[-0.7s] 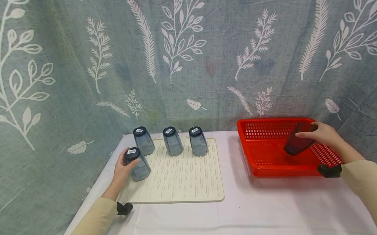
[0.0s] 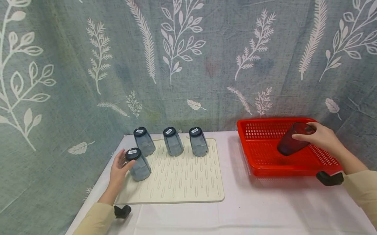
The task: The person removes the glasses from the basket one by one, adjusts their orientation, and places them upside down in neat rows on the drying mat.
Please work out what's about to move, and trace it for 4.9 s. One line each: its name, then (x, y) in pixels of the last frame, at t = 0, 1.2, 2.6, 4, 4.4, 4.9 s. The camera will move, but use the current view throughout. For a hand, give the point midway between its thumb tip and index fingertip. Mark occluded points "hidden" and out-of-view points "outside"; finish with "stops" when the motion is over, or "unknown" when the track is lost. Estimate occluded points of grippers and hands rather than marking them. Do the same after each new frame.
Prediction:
translucent blue-gray glass: (294, 139) (290, 137) (272, 134) (255, 145) (249, 147) (247, 149)
left hand: (122, 154) (117, 148) (139, 142) (165, 148) (170, 149) (177, 151)
right hand: (294, 128) (292, 127) (279, 126) (262, 136) (257, 138) (254, 140)

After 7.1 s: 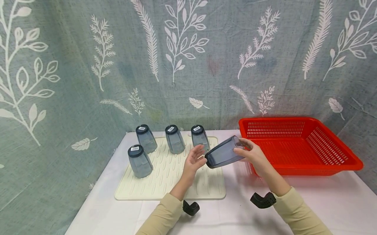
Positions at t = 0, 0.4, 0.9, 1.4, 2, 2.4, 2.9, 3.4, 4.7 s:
translucent blue-gray glass: (224, 153) (222, 153) (219, 154) (218, 152) (217, 150) (215, 149) (212, 149) (211, 150) (188, 150)
left hand: (197, 151) (200, 152) (202, 154) (202, 154) (199, 154) (197, 152) (192, 145) (189, 144) (173, 139)

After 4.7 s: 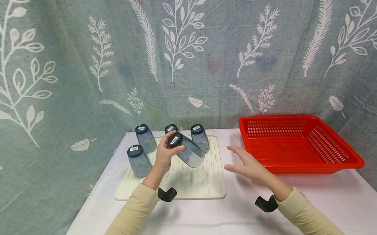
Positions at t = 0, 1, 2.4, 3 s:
translucent blue-gray glass: (187, 150) (177, 156) (172, 162) (173, 162)
left hand: (172, 139) (169, 143) (166, 148) (167, 150)
right hand: (219, 156) (214, 168) (210, 181) (210, 183)

